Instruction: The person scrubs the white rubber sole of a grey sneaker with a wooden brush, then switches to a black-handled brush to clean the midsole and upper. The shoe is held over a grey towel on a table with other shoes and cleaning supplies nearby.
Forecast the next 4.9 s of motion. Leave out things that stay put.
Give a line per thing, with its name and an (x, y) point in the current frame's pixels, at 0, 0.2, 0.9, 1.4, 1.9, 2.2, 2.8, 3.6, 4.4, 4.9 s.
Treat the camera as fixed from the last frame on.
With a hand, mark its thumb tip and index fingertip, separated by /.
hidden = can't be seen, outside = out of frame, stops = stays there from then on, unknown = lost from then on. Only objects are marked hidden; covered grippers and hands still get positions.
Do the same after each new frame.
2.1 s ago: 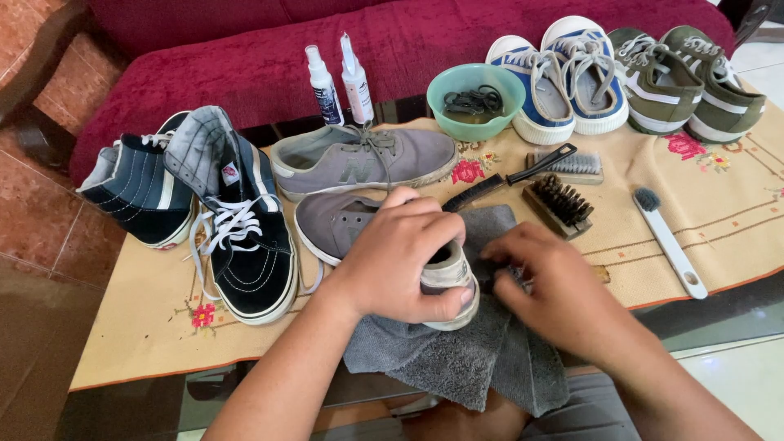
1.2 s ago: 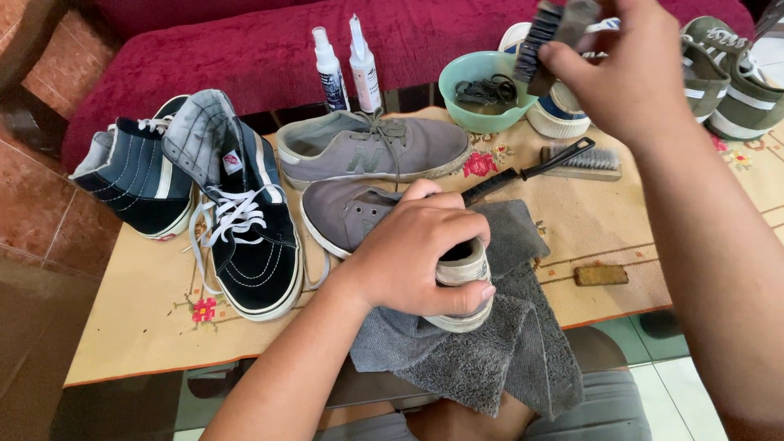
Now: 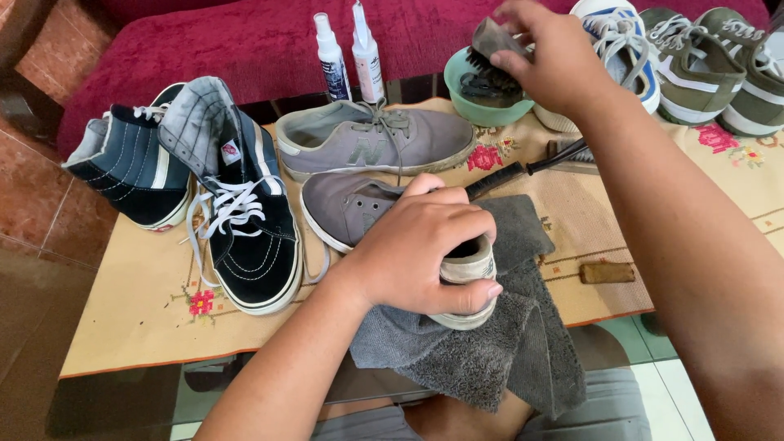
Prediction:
wooden brush with dark bristles: (499, 51) (504, 49) (538, 38) (605, 206) (510, 322) (523, 302) (526, 289) (497, 327) (536, 302) (479, 346)
left hand: (495, 292)/(475, 253) (495, 291)/(475, 254) (496, 293)/(474, 254) (485, 280)/(478, 252) (475, 267)/(470, 249) (471, 261)/(466, 250) (493, 267)/(481, 243) (484, 262)/(479, 250) stops
right hand: (496, 57)/(497, 18) (505, 59)/(510, 19) (539, 51)/(556, 13) (621, 231)/(645, 180) (500, 379)/(499, 315) (519, 321)/(518, 264) (505, 323)/(517, 265) (449, 365)/(459, 341) (522, 319)/(527, 294) (428, 388)/(429, 379)

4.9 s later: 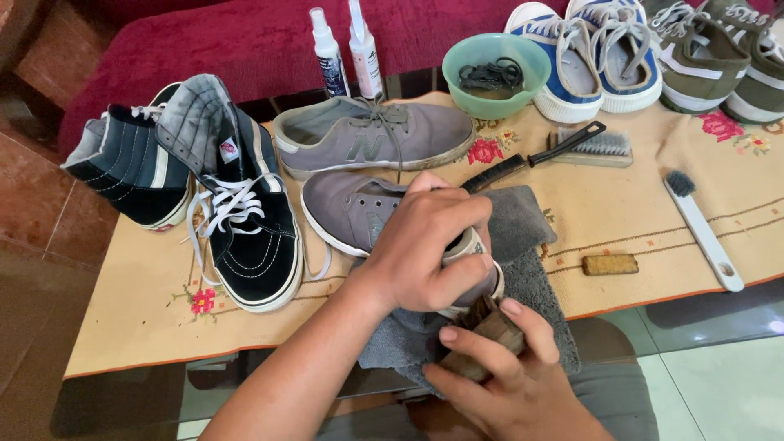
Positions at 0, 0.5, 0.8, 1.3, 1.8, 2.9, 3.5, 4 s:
wooden brush with dark bristles: (481, 338) (546, 295) (520, 321) (540, 295) (494, 333) (544, 294) (495, 343) (523, 285)
left hand: (483, 258)/(477, 253) (488, 259)/(481, 249) (488, 255)/(480, 247) (487, 256)/(478, 247) (488, 259)/(479, 248) (487, 259)/(477, 249) (458, 262)/(451, 257) (459, 266)/(457, 258)
right hand: (431, 381)/(431, 372) (509, 318)/(512, 282) (472, 347)/(467, 327) (505, 318)/(510, 301) (441, 360)/(437, 365) (502, 315)/(509, 301) (454, 402)/(507, 334) (534, 316)/(534, 236)

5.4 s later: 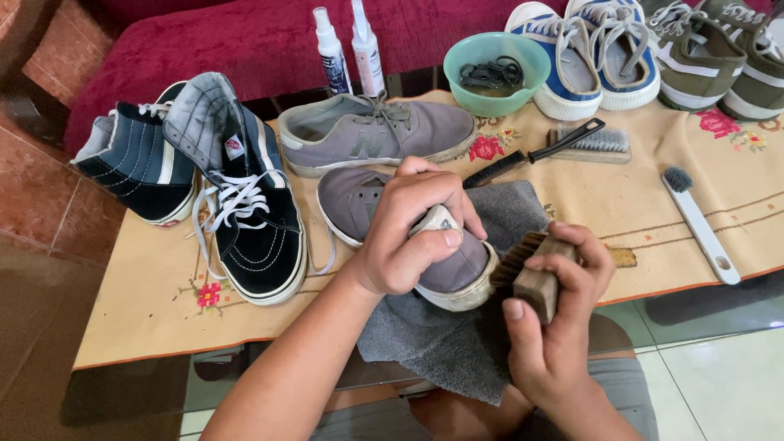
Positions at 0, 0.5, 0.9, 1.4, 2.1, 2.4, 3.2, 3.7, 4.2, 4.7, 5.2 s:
wooden brush with dark bristles: (535, 274) (510, 313) (495, 333) (533, 292) (533, 288) (543, 289) (542, 296) (479, 323) (476, 322) (544, 297) (540, 291)
left hand: (457, 243)/(456, 233) (455, 241)/(456, 232) (461, 242)/(461, 235) (468, 240)/(464, 238) (474, 241)/(478, 240) (476, 243)/(477, 243) (479, 239)/(482, 238) (486, 241)/(484, 239) stops
right hand: (518, 301)/(534, 261) (467, 351)/(477, 332) (449, 377)/(450, 358) (495, 315)/(515, 293) (494, 319)/(520, 278) (494, 307)/(526, 279) (481, 324)/(528, 304) (454, 363)/(431, 350) (454, 360)/(428, 344) (477, 323)/(527, 309) (478, 326)/(519, 303)

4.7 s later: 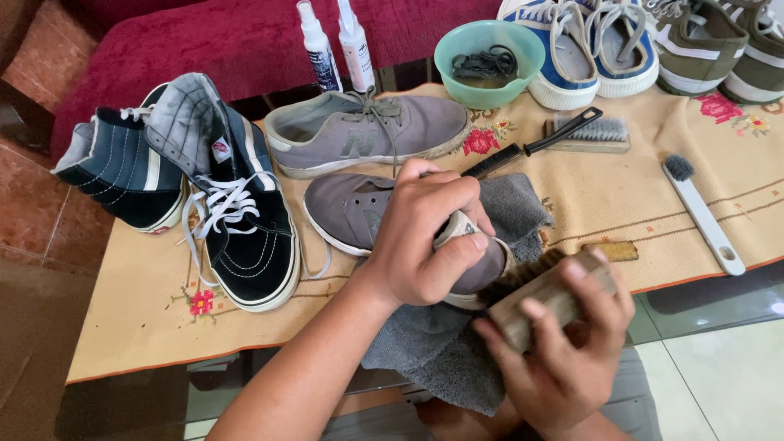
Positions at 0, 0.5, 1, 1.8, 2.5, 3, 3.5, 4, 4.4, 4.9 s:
wooden brush with dark bristles: (545, 296) (541, 291) (489, 334) (504, 316) (544, 287) (519, 314) (500, 338) (507, 318) (511, 306) (530, 263)
left hand: (482, 241)/(481, 239) (483, 238)/(480, 235) (477, 244)/(477, 239) (476, 240)/(478, 237) (465, 232)/(472, 235) (460, 235)/(457, 236) (466, 243)/(471, 244) (458, 250)/(462, 248) (456, 249)/(462, 246) (466, 248)/(471, 247)
right hand: (477, 325)/(528, 310) (478, 328)/(520, 304) (451, 370)/(434, 369) (457, 364)/(451, 359) (481, 311)/(509, 317) (465, 357)/(472, 362) (453, 383)/(457, 370) (467, 384)/(478, 338) (471, 373)/(488, 318) (519, 280)/(525, 233)

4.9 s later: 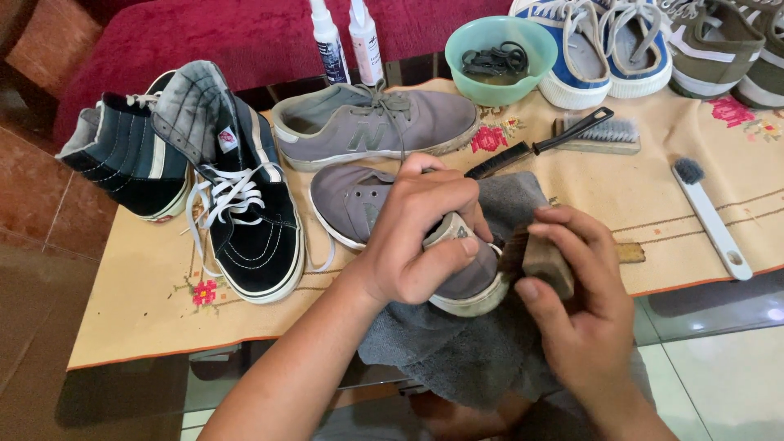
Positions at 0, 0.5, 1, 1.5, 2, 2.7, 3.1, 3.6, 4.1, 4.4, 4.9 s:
wooden brush with dark bristles: (537, 261) (537, 273) (516, 317) (538, 277) (532, 276) (539, 269) (524, 311) (552, 283) (514, 304) (550, 268) (569, 237)
left hand: (475, 245)/(479, 244) (475, 244)/(478, 245) (469, 242)/(473, 245) (466, 241)/(459, 241) (462, 244)/(452, 243) (474, 245)/(476, 243) (479, 242)/(480, 239) (486, 232)/(471, 233) (482, 222)/(474, 225) (489, 226)/(476, 228) (472, 224)/(482, 224)
right hand: (526, 278)/(532, 231) (532, 301)/(532, 265) (478, 373)/(492, 340) (523, 307)/(534, 277) (529, 315)/(526, 277) (521, 290)/(522, 263) (467, 336)/(473, 338) (506, 294)/(530, 286) (450, 331)/(468, 318) (520, 274)/(541, 260) (566, 237)/(576, 220)

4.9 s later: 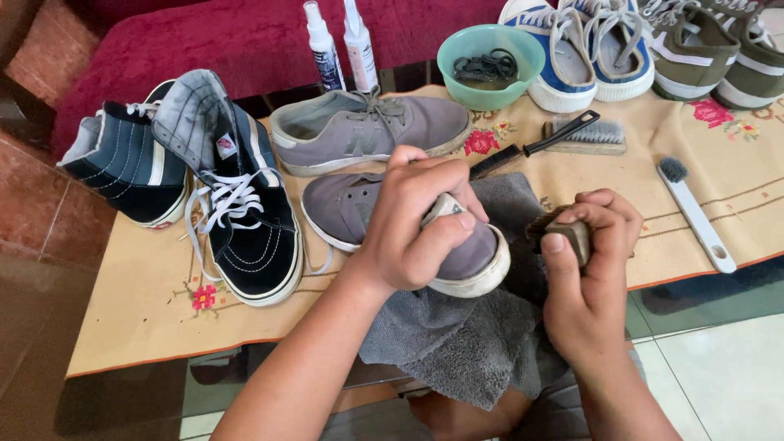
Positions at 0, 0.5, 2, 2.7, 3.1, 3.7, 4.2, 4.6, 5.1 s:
grey sneaker without laces: (405, 225) (402, 226) (399, 230) (393, 232) stops
wooden brush with dark bristles: (561, 235) (538, 238) (518, 276) (516, 270) (518, 274) (506, 294) (501, 318) (502, 314) (512, 302)
left hand: (468, 221)/(478, 223) (440, 222)/(442, 225) (450, 234)/(452, 234) (456, 235)/(454, 240) (457, 237)/(457, 240) (450, 233)/(456, 235) (445, 232)/(451, 234) (443, 231)/(451, 229) (432, 230)/(434, 226)
right hand: (558, 235)/(568, 219) (526, 255)/(541, 227) (527, 312)/(505, 263) (515, 291)/(511, 251) (526, 303)/(513, 262) (509, 354)/(498, 297) (482, 389)/(481, 332) (463, 371)/(480, 328) (490, 363)/(502, 315)

